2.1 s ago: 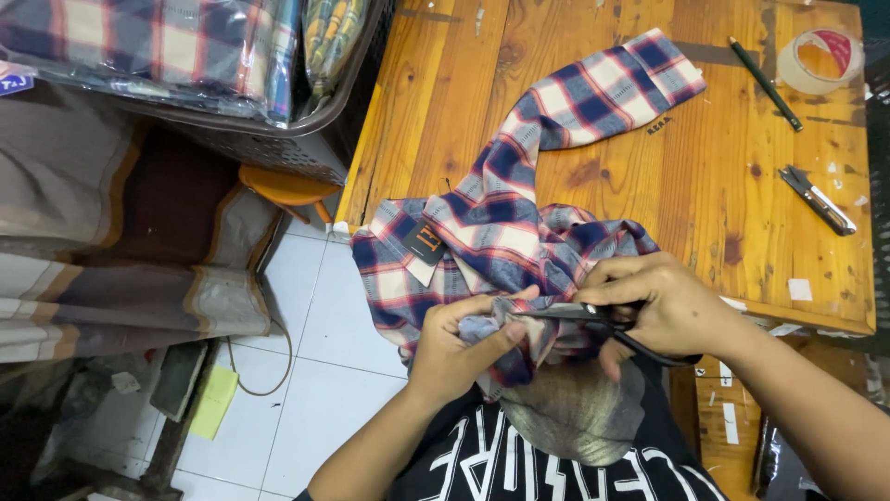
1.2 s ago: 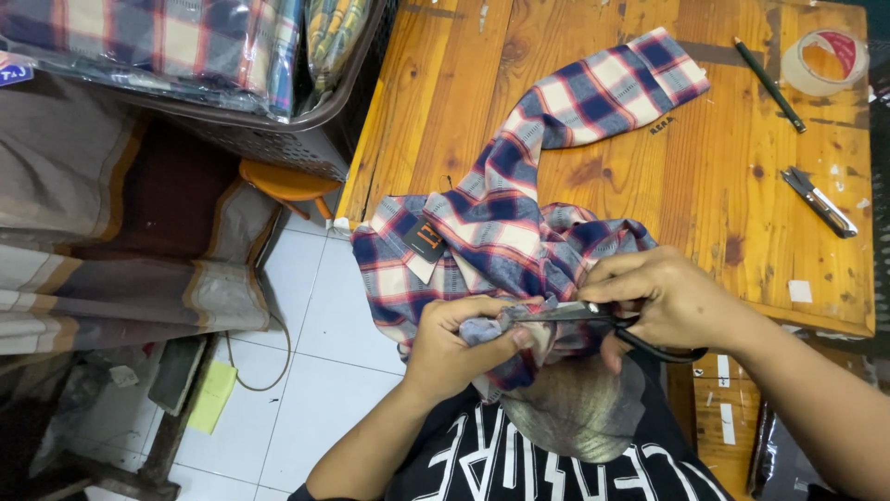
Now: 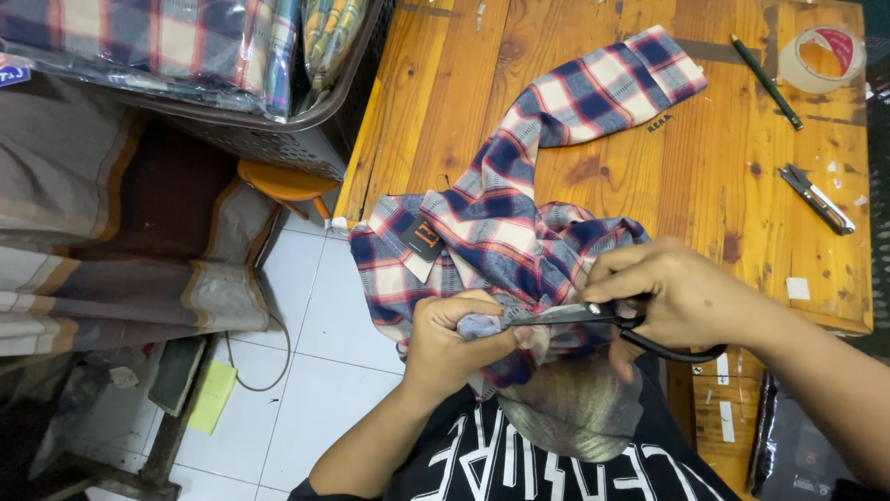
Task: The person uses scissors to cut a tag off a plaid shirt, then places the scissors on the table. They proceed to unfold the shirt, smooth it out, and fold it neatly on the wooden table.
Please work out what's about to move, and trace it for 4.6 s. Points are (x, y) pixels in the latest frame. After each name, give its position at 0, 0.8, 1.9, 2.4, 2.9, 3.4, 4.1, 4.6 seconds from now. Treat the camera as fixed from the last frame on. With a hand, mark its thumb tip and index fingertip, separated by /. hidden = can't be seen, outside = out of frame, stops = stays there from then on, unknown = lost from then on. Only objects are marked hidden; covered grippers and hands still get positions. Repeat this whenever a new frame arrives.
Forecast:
black-handled scissors: (612, 317) (609, 319) (610, 323) (601, 330) (600, 328) (597, 328) (586, 341) (599, 272)
left hand: (527, 328)/(488, 345) (528, 335)/(485, 348) (525, 335)/(525, 310) (531, 335)/(530, 321) (537, 340)/(534, 329) (551, 346)/(548, 343) (566, 351)/(552, 342) (526, 345)/(541, 328)
right hand: (598, 340)/(578, 319) (606, 384)/(595, 327) (598, 380)/(575, 331) (593, 401)/(560, 328) (586, 388)/(569, 334) (587, 395)/(562, 339) (577, 393)/(558, 341) (552, 309)/(569, 283)

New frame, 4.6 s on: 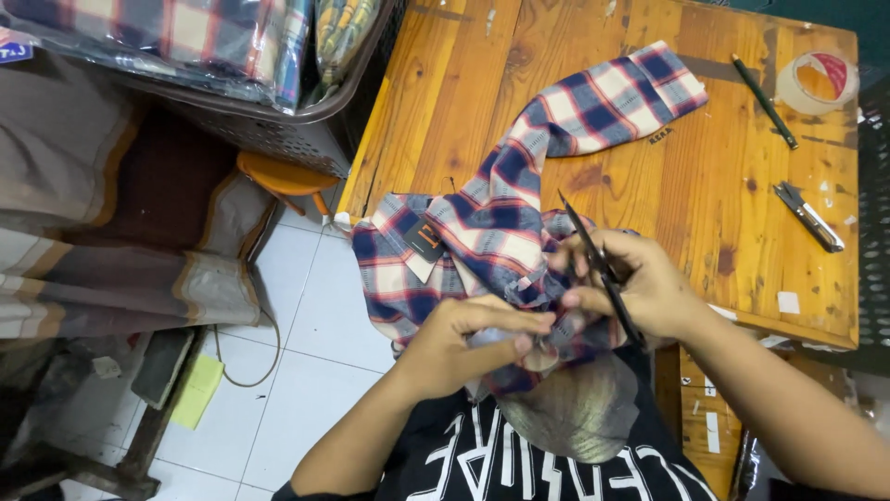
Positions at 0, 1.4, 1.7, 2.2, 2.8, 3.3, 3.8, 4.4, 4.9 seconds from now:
navy, red and cream plaid shirt: (503, 244) (516, 249) (507, 237) (526, 222) (496, 227) (505, 228) (506, 244) (498, 243) (498, 251)
black-handled scissors: (605, 276) (564, 292) (568, 226) (603, 228) (584, 235) (605, 235) (690, 211) (691, 230) (691, 230)
left hand: (531, 344)/(546, 327) (495, 322)/(493, 298) (488, 222)/(463, 207) (470, 259)/(474, 243) (404, 267)/(406, 210) (449, 227)/(458, 216) (442, 241)/(473, 233) (466, 274)/(467, 253) (460, 309)/(445, 240)
right hand: (557, 310)/(574, 285) (516, 331)/(554, 314) (515, 250)/(554, 226) (542, 239)/(581, 233) (528, 271)/(571, 237) (552, 268)/(584, 214) (701, 229)/(697, 202) (492, 295)/(496, 292) (692, 269)/(603, 284)

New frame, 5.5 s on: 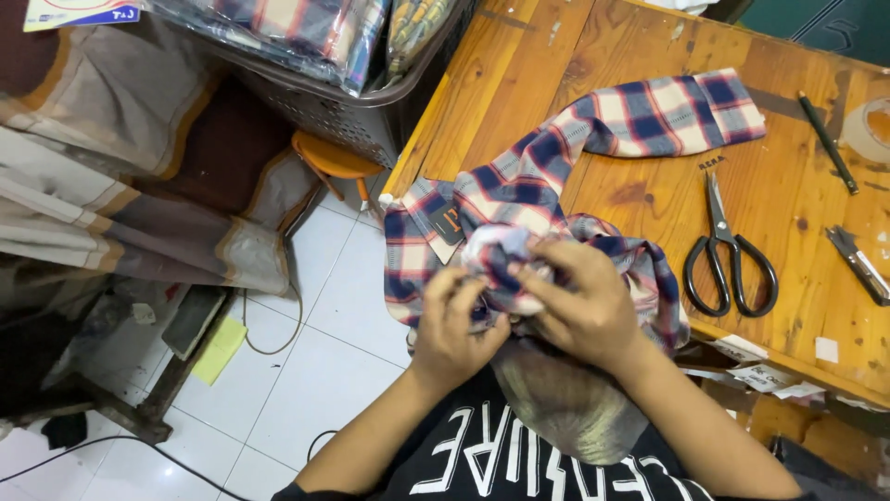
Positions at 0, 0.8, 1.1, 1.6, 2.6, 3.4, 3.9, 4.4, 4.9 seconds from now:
navy, red and cream plaid shirt: (528, 230) (529, 254) (527, 269) (530, 275) (538, 271) (527, 257) (511, 243) (511, 255) (548, 245)
left hand: (505, 311)/(486, 281) (496, 321)/(512, 302) (431, 369)/(463, 361) (440, 312)/(440, 258) (485, 325)/(473, 296) (491, 305)/(462, 242) (542, 319)/(550, 260) (408, 301)/(407, 298) (504, 238)/(478, 216)
right hand: (525, 301)/(517, 270) (532, 323)/(528, 256) (532, 301)/(504, 243) (612, 325)/(591, 269) (589, 242)/(635, 170) (523, 229)/(507, 189) (535, 215)/(521, 175) (576, 192)/(546, 169) (674, 259)/(723, 223)

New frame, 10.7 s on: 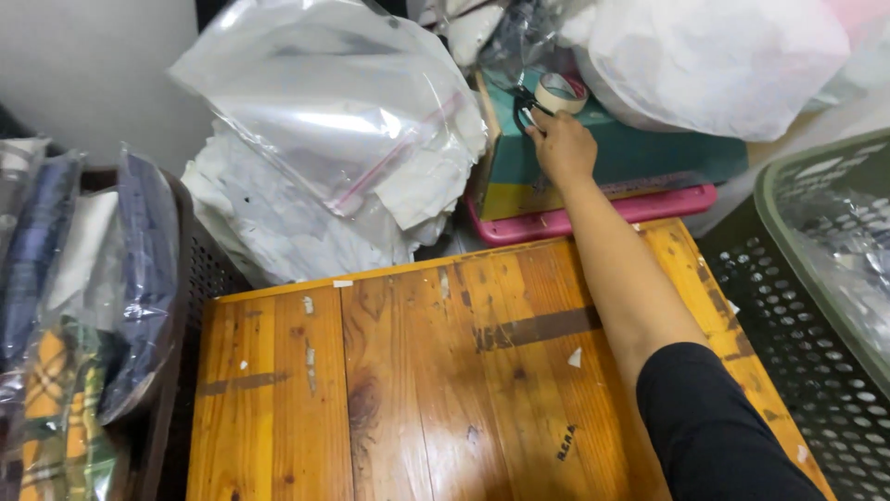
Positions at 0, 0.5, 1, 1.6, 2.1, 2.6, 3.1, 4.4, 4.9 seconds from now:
black-handled scissors: (527, 106) (540, 126) stops
right hand: (532, 128)/(534, 114) (522, 150)/(534, 127) outside (731, 340)/(832, 282) outside outside outside outside outside

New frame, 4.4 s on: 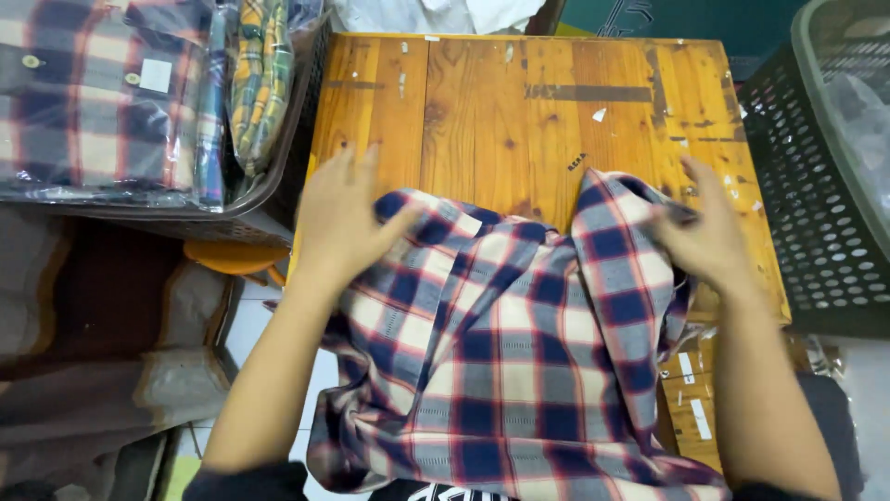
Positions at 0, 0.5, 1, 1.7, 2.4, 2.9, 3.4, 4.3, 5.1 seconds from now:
navy, red and cream plaid shirt: (508, 341) (521, 306) (525, 98) (533, 153) (539, 182) (531, 198) (523, 198) (526, 199) (550, 210)
left hand: (423, 216)/(380, 162) (402, 231)/(387, 224) outside (423, 147)/(391, 104) (394, 50)/(396, 22) (397, 202)/(372, 183) (480, 142)/(502, 98) (434, 51)/(437, 82) (431, 122)/(421, 139)
right hand: (650, 211)/(679, 163) (688, 245)/(676, 225) outside (769, 143)/(773, 124) (666, 40)/(683, 30) (769, 173)/(762, 143) (730, 152)/(725, 129) (772, 41)/(764, 47) (700, 143)/(702, 135)

